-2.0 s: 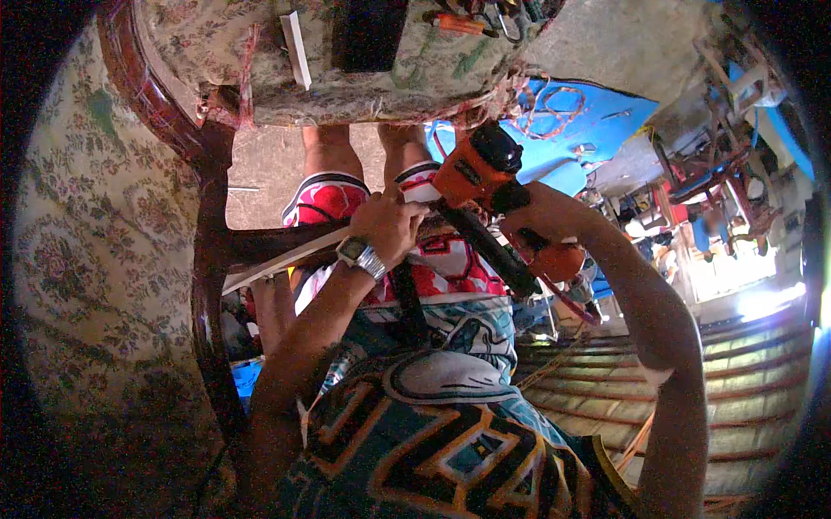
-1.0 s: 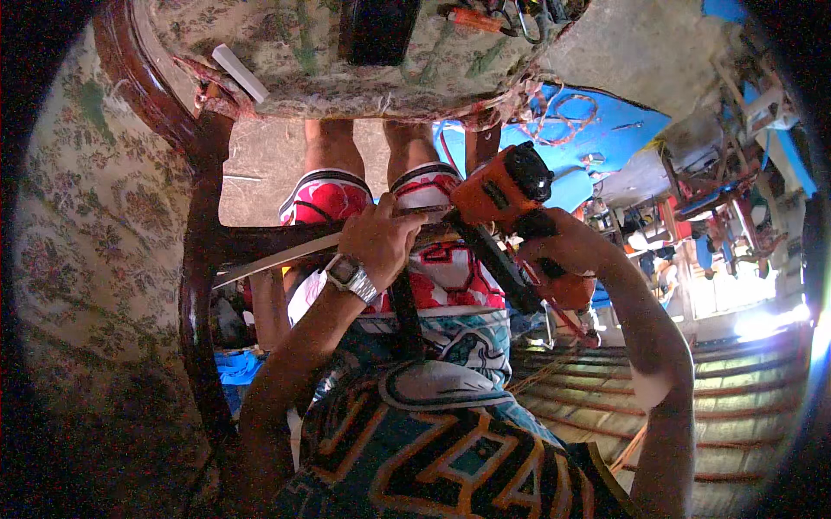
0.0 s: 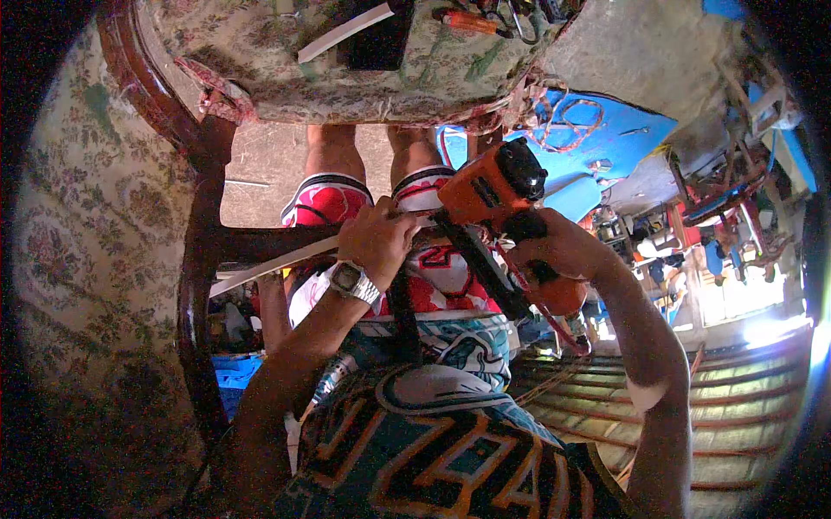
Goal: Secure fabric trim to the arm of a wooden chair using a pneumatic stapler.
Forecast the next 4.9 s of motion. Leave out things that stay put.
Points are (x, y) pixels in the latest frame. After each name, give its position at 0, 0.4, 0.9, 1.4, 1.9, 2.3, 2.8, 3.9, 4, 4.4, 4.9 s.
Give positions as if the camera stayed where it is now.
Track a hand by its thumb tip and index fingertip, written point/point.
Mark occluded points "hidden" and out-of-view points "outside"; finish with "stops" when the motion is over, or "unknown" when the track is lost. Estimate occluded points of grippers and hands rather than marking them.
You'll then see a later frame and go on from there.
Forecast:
orange pneumatic stapler: (497, 205) (488, 207) (531, 123) (491, 129) (514, 139) (487, 187) (505, 166) (573, 89) (584, 95) (519, 179) (482, 204)
long beige trim strip: (319, 247) (319, 249) (309, 256) (293, 276) (315, 315) (309, 313) (290, 301) (327, 330) (333, 326) (332, 334) (354, 343)
left hand: (413, 228)/(408, 223) (417, 228)/(409, 223) (400, 226)/(399, 220) (399, 219)/(393, 218) (398, 243)/(395, 223) (385, 254)/(398, 224) (397, 229)/(400, 218) (402, 252)/(407, 232) (399, 261)/(409, 231) (397, 269)/(406, 232) (420, 270)/(414, 224)
right hand: (514, 261)/(503, 236) (503, 252)/(498, 235) (533, 181)/(535, 172) (501, 182)/(495, 163) (515, 193)/(511, 171) (508, 247)/(496, 223) (520, 222)/(509, 196) (557, 158)/(569, 147) (570, 153)/(579, 141) (530, 241)/(526, 216) (496, 266)/(487, 243)

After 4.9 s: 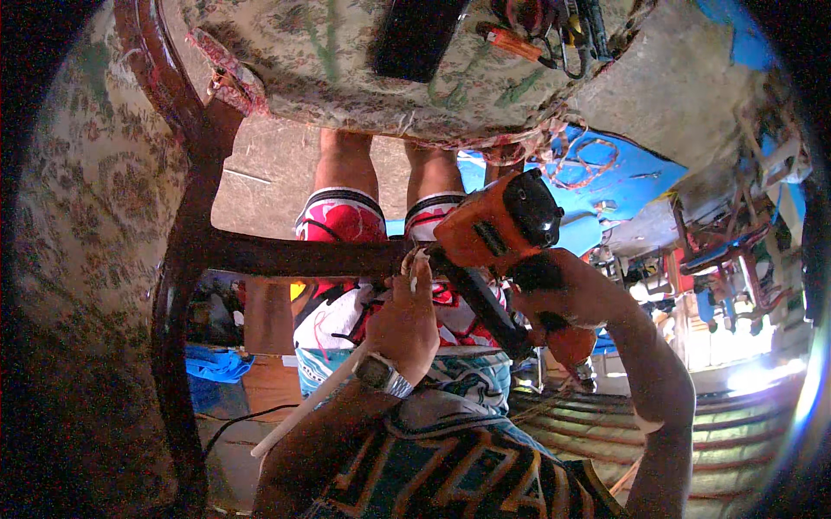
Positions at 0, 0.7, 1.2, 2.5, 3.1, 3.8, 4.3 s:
orange pneumatic stapler: (504, 241) (497, 248) (504, 248) (505, 251) (531, 243) (506, 247) (509, 230)
long beige trim strip: (344, 370) (331, 364) (335, 359) (347, 352) (420, 275) (424, 266) (411, 273)
left hand: (425, 300)/(426, 251) (409, 306)/(416, 262) (413, 306)/(417, 260) (428, 301)/(428, 260) (416, 307)/(432, 258) (416, 310)/(428, 262) (409, 304)/(407, 266)
right hand: (511, 310)/(502, 282) (502, 307)/(500, 283) (509, 311)/(503, 283) (510, 311)/(505, 283) (540, 304)/(538, 281) (521, 308)/(517, 290) (531, 291)/(523, 249)

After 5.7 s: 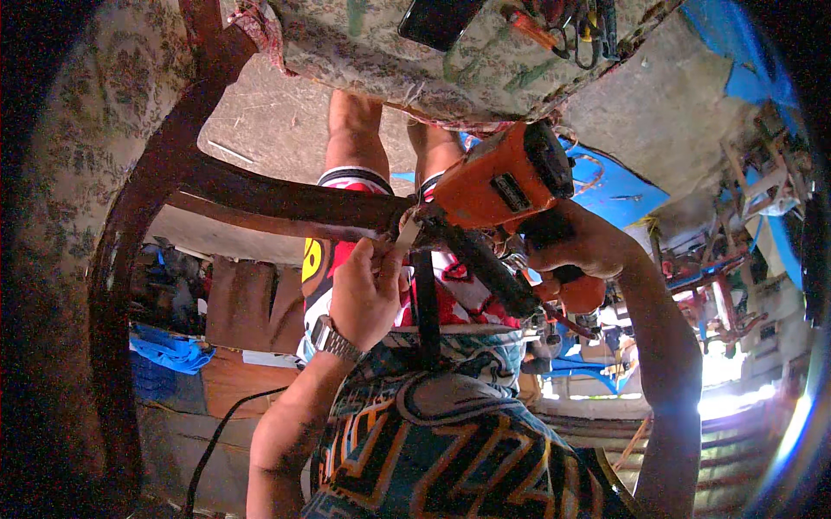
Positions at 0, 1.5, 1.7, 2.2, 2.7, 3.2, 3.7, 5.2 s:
orange pneumatic stapler: (506, 197) (506, 207) (502, 204) (516, 180) (514, 184) (499, 195) (499, 267) (456, 324)
long beige trim strip: (405, 239) (403, 242) (402, 243) (403, 239) (412, 236) (410, 235) (412, 226) (411, 219)
right hand: (529, 266)/(509, 221) (526, 271)/(507, 234) (530, 267)/(513, 237) (547, 248)/(544, 233) (547, 252)/(531, 224) (540, 262)/(531, 235) (529, 321)/(505, 270) (466, 356)/(471, 303)

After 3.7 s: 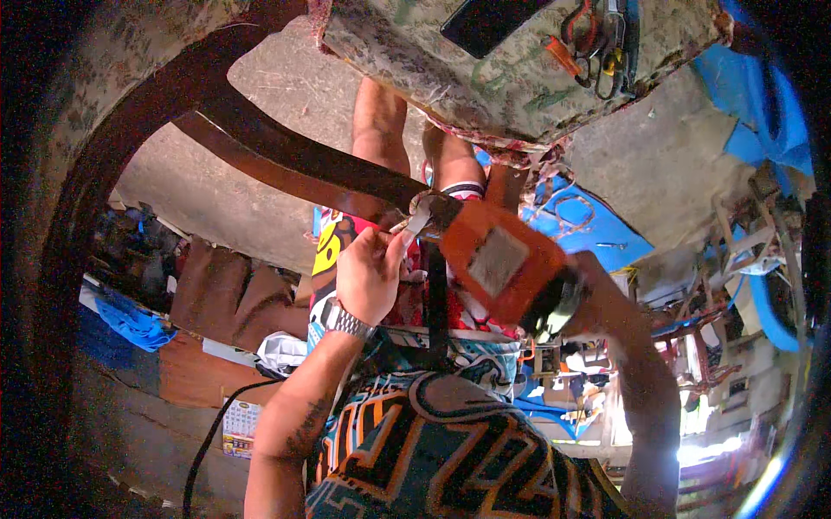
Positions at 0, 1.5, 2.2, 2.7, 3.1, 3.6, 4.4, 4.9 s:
orange pneumatic stapler: (509, 267) (466, 310) (454, 297) (440, 298) (487, 302) (462, 299) (384, 232) (447, 185)
long beige trim strip: (415, 223) (418, 214) (420, 208) (403, 216) (402, 199) (344, 251) stops
left hand: (402, 237)/(395, 248) (404, 234)/(392, 236) (398, 231)/(394, 232) (380, 236)/(363, 235) (409, 224)/(422, 193) (416, 235)/(435, 178) (233, 283)/(223, 260) (382, 244)/(430, 213)
right hand: (532, 327)/(515, 271) (460, 361)/(475, 301) (435, 360)/(461, 293) (451, 364)/(462, 306) (482, 361)/(493, 339) (450, 357)/(466, 338) (383, 272)/(402, 258) (428, 187)/(450, 191)

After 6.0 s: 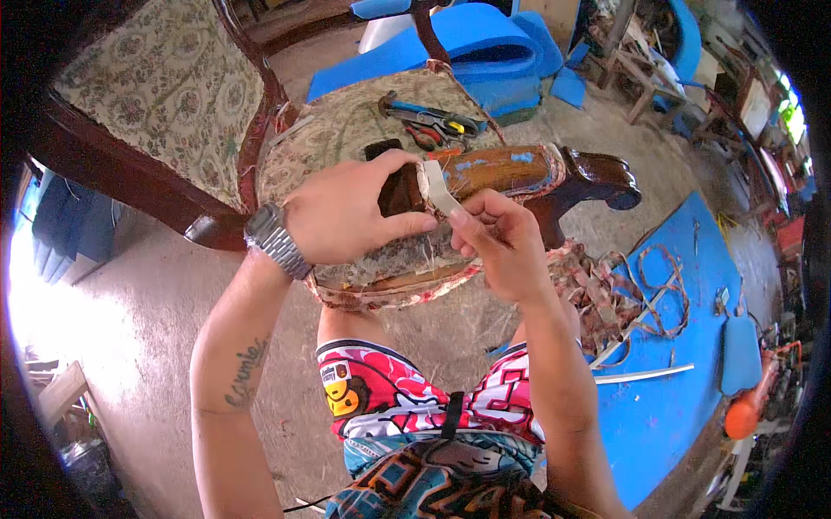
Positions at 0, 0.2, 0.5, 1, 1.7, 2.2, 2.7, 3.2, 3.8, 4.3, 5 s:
orange pneumatic stapler: (561, 385) (568, 386) (588, 389) (588, 389) (561, 401) (574, 402) (571, 361) (510, 319) (507, 312) (586, 366) (560, 418)
long beige trim strip: (453, 211) (454, 213) (449, 216) (443, 226) (463, 229) (449, 234) (430, 245) (426, 250) (435, 246) (467, 257) (468, 245)
left hand: (427, 225)/(405, 163) (427, 223)/(407, 162) (433, 212)/(415, 159) (436, 227)/(394, 167) (453, 224)/(403, 173) (451, 226)/(403, 173) (440, 221)/(393, 172) (433, 215)/(397, 169) (424, 216)/(398, 167) (434, 229)/(461, 180) (423, 220)/(444, 190)
right hand: (455, 215)/(455, 227) (451, 215)/(450, 227) (440, 224)/(443, 229) (443, 242)/(439, 250) (559, 416)/(571, 410) (576, 382)/(576, 382) (615, 364)/(600, 299) (604, 314)/(549, 252) (610, 300)/(552, 241) (588, 396)/(602, 355) (550, 417)/(562, 409)

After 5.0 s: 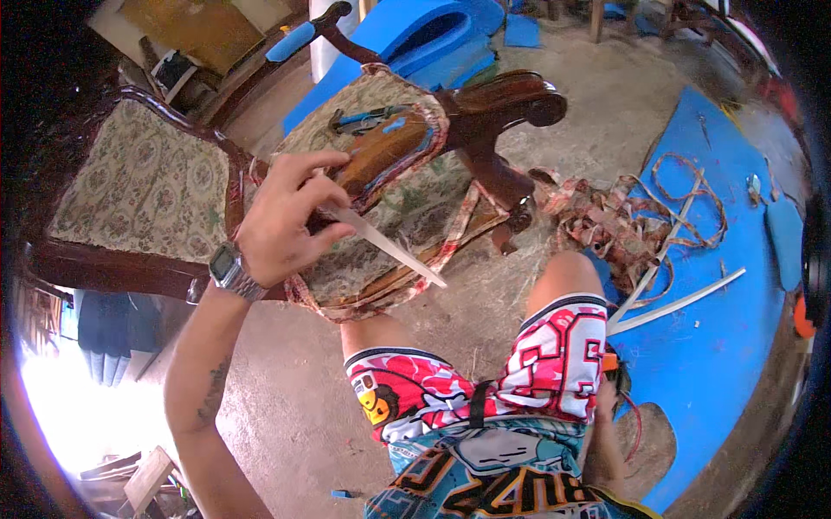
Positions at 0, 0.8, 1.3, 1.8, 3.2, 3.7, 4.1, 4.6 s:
orange pneumatic stapler: (612, 370) hidden hidden hidden hidden (613, 373) (638, 347) (525, 330)
long beige trim strip: (370, 234) (405, 214) (372, 184) hidden (384, 185) (400, 187) (448, 177) (459, 168)
left hand: (344, 225)/(343, 193) (337, 205)/(354, 193) (331, 201)/(350, 174) (332, 202)/(346, 168) (375, 209)/(378, 147) (381, 209)/(378, 121) (383, 200)/(381, 111) (380, 185)/(378, 92)
right hand: (604, 371)/(615, 359) (378, 212)/(385, 205) (384, 196)/(402, 189) (384, 181)/(392, 174) (461, 187)/(454, 176) (612, 378)/(624, 369) (620, 355)/(624, 350) (465, 372)/(467, 346)

